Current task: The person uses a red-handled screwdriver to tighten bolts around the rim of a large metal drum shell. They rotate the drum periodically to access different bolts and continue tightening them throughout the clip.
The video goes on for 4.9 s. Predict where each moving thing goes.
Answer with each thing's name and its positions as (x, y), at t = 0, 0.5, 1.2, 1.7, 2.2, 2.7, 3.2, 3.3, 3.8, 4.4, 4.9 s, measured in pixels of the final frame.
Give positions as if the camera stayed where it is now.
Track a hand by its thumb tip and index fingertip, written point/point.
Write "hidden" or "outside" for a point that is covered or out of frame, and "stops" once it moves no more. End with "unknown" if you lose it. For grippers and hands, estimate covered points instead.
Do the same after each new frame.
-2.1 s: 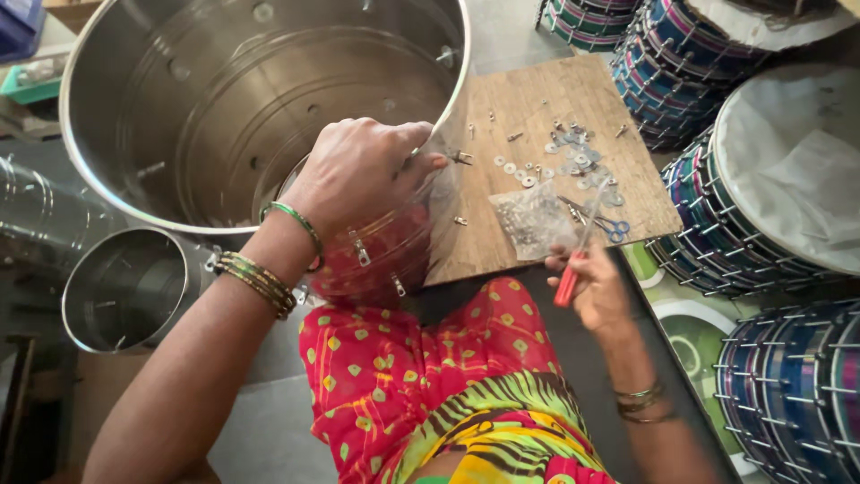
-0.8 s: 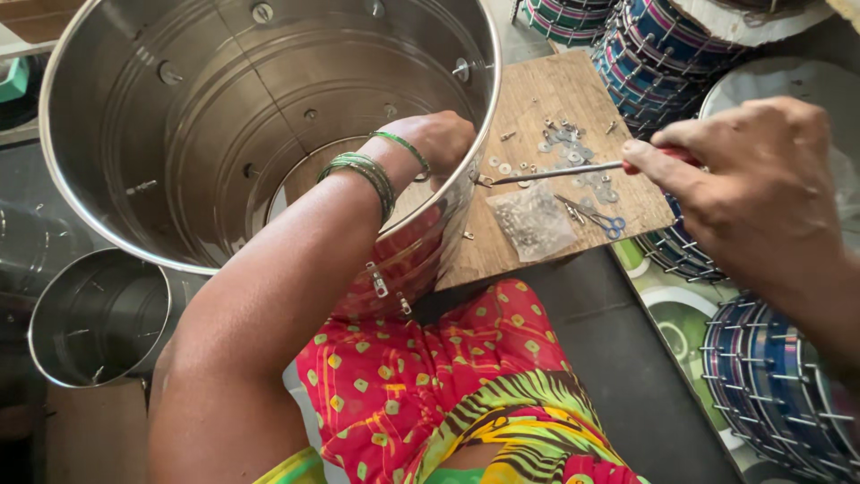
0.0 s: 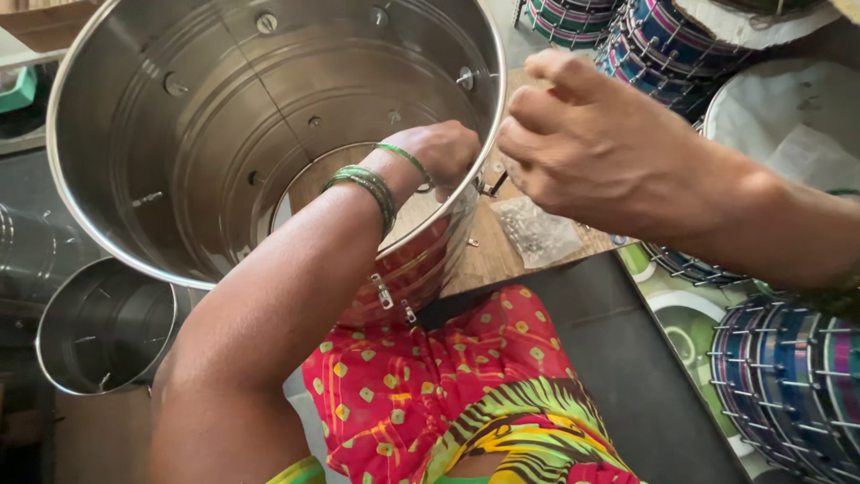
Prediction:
large steel drum shell: (282, 141) (289, 139) (281, 142) (284, 142) (285, 143) (288, 145) (286, 141) (284, 141) (288, 137) (302, 130) (286, 131)
red-handled screwdriver: (503, 179) (542, 132) (480, 263) (492, 240) (537, 115) (509, 194) (486, 242) (485, 244) (482, 251) (530, 273) (539, 270)
left hand: (448, 188)/(462, 183) (447, 185)/(453, 190) (452, 188)/(462, 183) (461, 171)/(467, 173) (453, 183)/(458, 187) (453, 185)/(457, 189) (449, 188)/(453, 189) (449, 188)/(457, 185) (453, 187)/(457, 185) (495, 75)/(462, 88) (478, 75)/(461, 46)
right hand: (537, 154)/(535, 139) (558, 128)/(545, 118) (471, 305)/(470, 290) (471, 289)/(485, 246) (577, 27)/(570, 20) (528, 174)/(513, 186) (493, 261)/(481, 266) (490, 266)/(478, 271) (474, 278)/(479, 266) (514, 313)/(522, 317) (526, 299)/(523, 303)

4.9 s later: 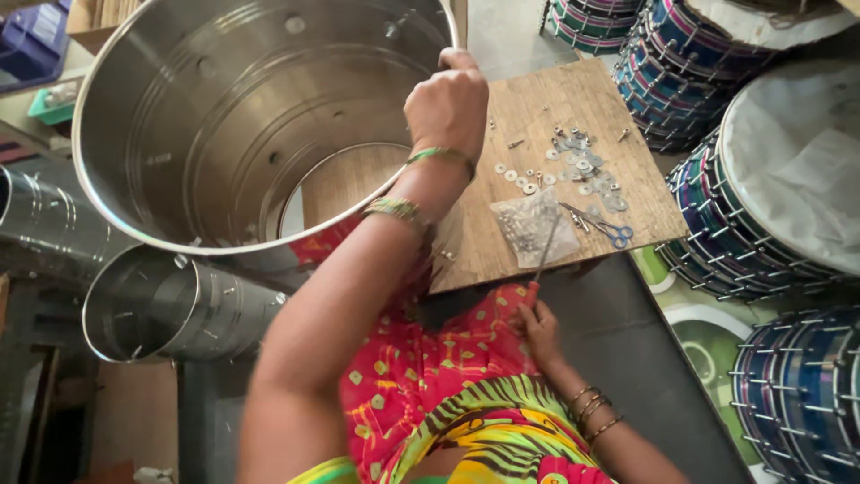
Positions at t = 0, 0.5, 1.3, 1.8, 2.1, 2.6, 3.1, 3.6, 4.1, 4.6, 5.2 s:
large steel drum shell: (273, 128) (262, 159) (277, 152) stops
red-handled screwdriver: (536, 277) (536, 241) (538, 236) (430, 224) (488, 156) (498, 225) (448, 311) (431, 332) (397, 336) (477, 249) (552, 183)
left hand: (459, 78)/(442, 51) (358, 196)/(353, 212) (428, 219)/(433, 219) (420, 224)/(429, 224) (421, 222)/(431, 222) (416, 224)/(432, 224) (424, 225)/(428, 225) (427, 216)/(431, 216) (426, 216)/(432, 217) (423, 220)/(430, 222) (420, 221)/(425, 220)
right hand: (521, 305)/(517, 309) (561, 266)/(559, 252) (593, 233)/(639, 205) (460, 221)/(466, 175) (517, 110)/(530, 63) (515, 215)/(506, 214) (427, 354)/(446, 317) (410, 410)/(408, 386) (366, 427)/(369, 403) (549, 243)/(555, 228) (614, 141)/(600, 141)

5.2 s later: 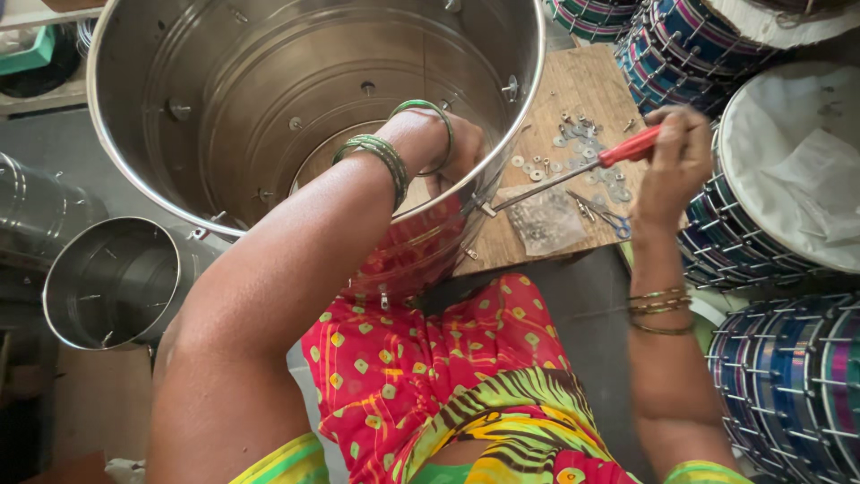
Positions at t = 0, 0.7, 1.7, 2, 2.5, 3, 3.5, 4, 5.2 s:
large steel drum shell: (318, 117) (324, 118) (315, 113) (319, 112) (326, 116) (325, 116) (317, 119) (313, 122) (347, 92)
red-handled screwdriver: (602, 160) (467, 329) (625, 146) (614, 144) (552, 150) (538, 178) (496, 228) (476, 254) (531, 267)
left hand: (468, 195)/(470, 194) (464, 203)/(467, 200) (467, 199)/(471, 194) (464, 199)/(470, 193) (465, 202)/(467, 195) (462, 200)/(469, 191) (463, 199)/(469, 195) (461, 205)/(461, 201) (542, 95)/(516, 88)
right hand: (672, 119)/(658, 119) (503, 299)/(503, 290) (708, 102)/(716, 98) (693, 98)/(695, 95) (597, 96)/(591, 91) (546, 181)/(564, 147) (505, 233)/(499, 226) (480, 269)/(469, 274) (512, 301)/(512, 309)

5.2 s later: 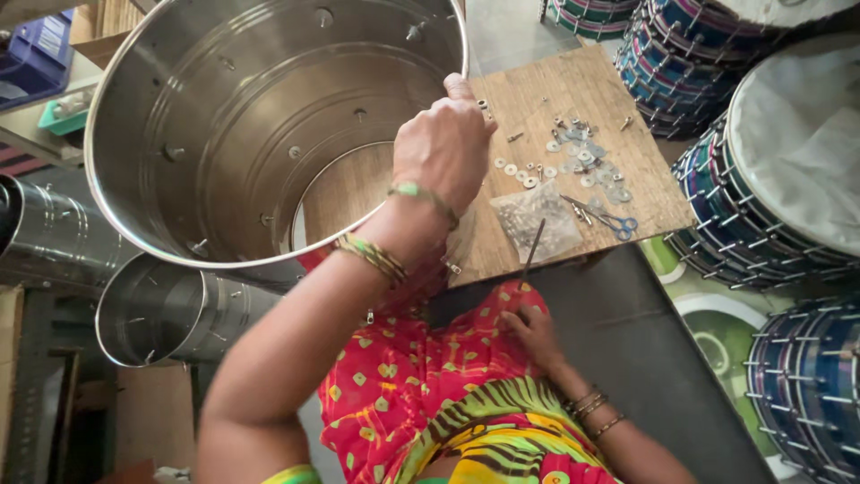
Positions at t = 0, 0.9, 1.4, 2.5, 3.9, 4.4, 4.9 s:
large steel drum shell: (285, 134) (268, 156) (278, 161) (278, 164) (275, 159) (285, 153) (284, 155)
red-handled screwdriver: (523, 278) (600, 219) (617, 232) (510, 193) (450, 298) (418, 308) (378, 277)
left hand: (480, 116)/(455, 111) (392, 204)/(403, 202) (431, 218)/(440, 225) (422, 222)/(432, 224) (426, 225)/(430, 228) (422, 214)/(425, 216) (432, 216)/(438, 222)
right hand: (504, 314)/(506, 322) (622, 246)/(632, 231) (673, 225)/(732, 182) (560, 179)/(602, 117) (437, 349)/(458, 305) (392, 382)/(386, 356) (368, 282)/(376, 268)

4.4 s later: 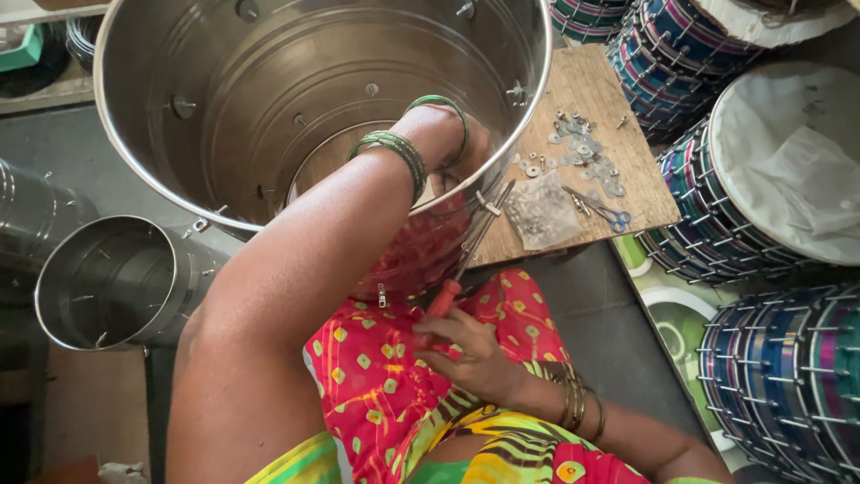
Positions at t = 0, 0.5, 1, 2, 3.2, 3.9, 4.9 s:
large steel drum shell: (325, 114) (321, 117) (319, 119) (315, 121) (310, 114) stops
red-handled screwdriver: (453, 284) (476, 238) (537, 147) (508, 208) (459, 260) (526, 268) (585, 239)
left hand: (464, 190)/(463, 192) (471, 193)/(472, 199) (455, 203)/(465, 201) (459, 200)/(468, 197) (447, 214)/(450, 201) (527, 28)/(495, 66) (440, 155)/(442, 153)
right hand: (424, 357)/(421, 331) (457, 244)/(482, 226) (572, 79)/(580, 61) (516, 210)/(514, 194) (459, 271)/(449, 273) (503, 303)/(499, 305) (572, 264)/(568, 254)

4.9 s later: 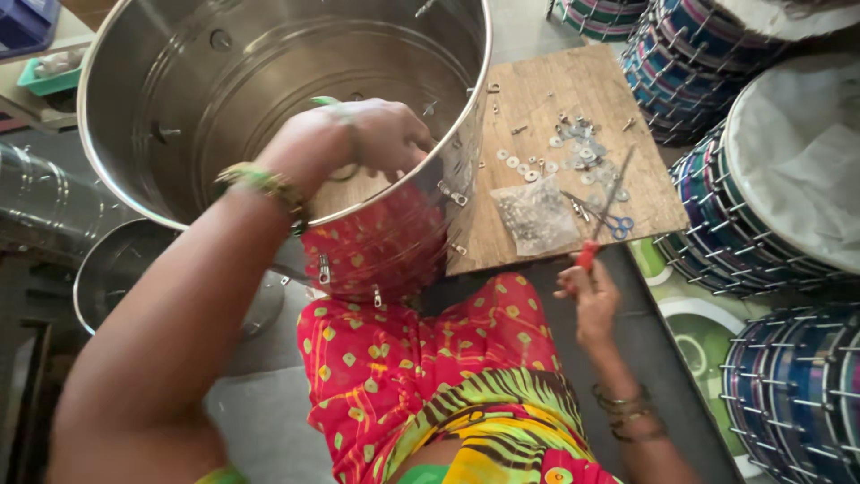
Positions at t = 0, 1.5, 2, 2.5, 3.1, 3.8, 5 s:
large steel drum shell: (289, 118) (309, 132) (311, 130) (313, 132) (315, 123) (308, 120) (316, 126)
red-handled screwdriver: (591, 243) (505, 194) (563, 130) (494, 243) (457, 293) (545, 144) (456, 293)
left hand: (418, 158)/(425, 157) (465, 195)/(469, 198) (461, 195)/(466, 190) (452, 203)/(458, 193) (463, 189)/(472, 180) (448, 196)/(452, 187) (454, 194)/(463, 183)
right hand: (576, 269)/(573, 259) (530, 218)/(532, 170) (594, 89)/(603, 62) (493, 256)/(488, 253) (433, 361)/(424, 340) (574, 101)/(571, 101) (435, 367)/(431, 349)

